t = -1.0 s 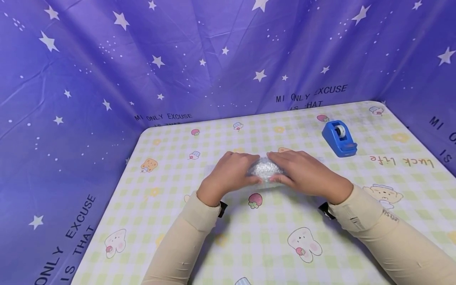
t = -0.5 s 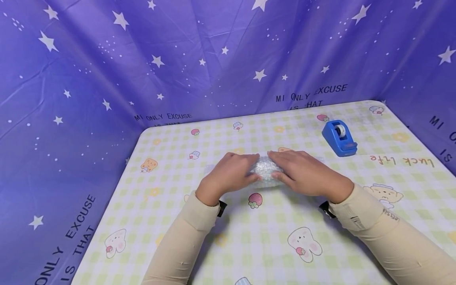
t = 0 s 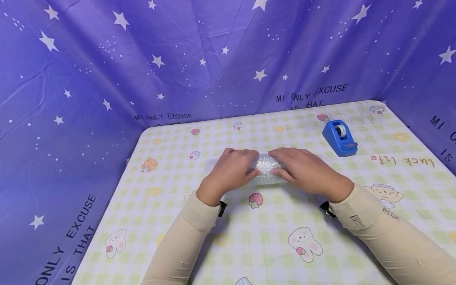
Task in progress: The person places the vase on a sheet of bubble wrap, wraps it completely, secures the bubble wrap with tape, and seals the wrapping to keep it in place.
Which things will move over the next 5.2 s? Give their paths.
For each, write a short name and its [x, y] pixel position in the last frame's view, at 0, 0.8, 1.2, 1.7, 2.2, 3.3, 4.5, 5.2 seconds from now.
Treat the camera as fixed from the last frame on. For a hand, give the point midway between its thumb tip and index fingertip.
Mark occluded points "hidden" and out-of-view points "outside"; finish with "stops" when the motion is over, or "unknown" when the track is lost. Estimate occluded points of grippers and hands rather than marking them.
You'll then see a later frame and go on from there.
left hand: [265, 166] [268, 174] stops
right hand: [277, 163] [284, 160] [294, 159] [334, 145] [352, 139] [359, 140] [358, 140] [360, 146]

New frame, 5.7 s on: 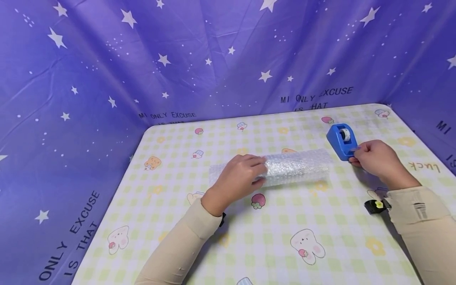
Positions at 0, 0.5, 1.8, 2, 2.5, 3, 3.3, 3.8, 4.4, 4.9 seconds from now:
piece of clear tape: [353, 152] [353, 152] [355, 151] [357, 152] [346, 149] [331, 153] [319, 157] [302, 162] [281, 173] [276, 174]
right hand: [365, 155] [367, 156] [368, 156] [368, 156] [355, 151] [337, 154] [327, 158] [308, 163] [287, 175] [282, 179]

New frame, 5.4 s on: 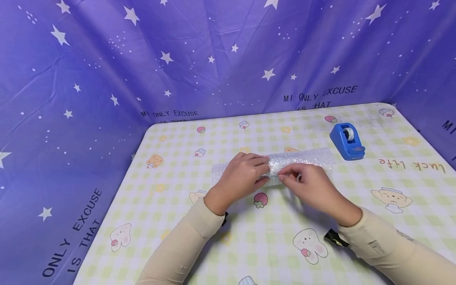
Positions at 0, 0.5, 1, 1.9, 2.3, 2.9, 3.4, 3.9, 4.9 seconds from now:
bubble-wrapped vase: [273, 169] [273, 169] [273, 169] [273, 169] [273, 168] [273, 169] [272, 168] [274, 169] [267, 177]
left hand: [273, 177] [273, 177] [273, 177] [273, 176] [275, 176] [273, 176] [273, 174] [270, 160] [262, 169]
right hand: [285, 177] [286, 176] [288, 176] [290, 175] [293, 173] [292, 175] [290, 183] [285, 193] [288, 177]

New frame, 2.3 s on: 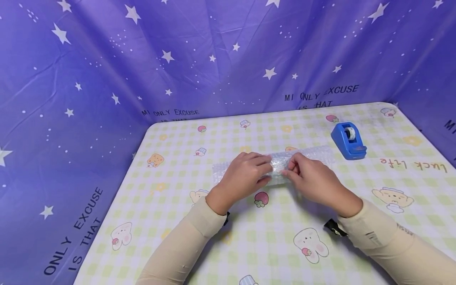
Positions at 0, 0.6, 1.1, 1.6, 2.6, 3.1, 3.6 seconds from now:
bubble-wrapped vase: [274, 168] [274, 168] [274, 168] [275, 168] [268, 176] [272, 177] [269, 172]
left hand: [276, 175] [274, 175] [274, 174] [271, 160] [263, 169] [268, 177] [264, 170]
right hand: [294, 172] [293, 174] [291, 183] [286, 192] [289, 176] [288, 165] [282, 160]

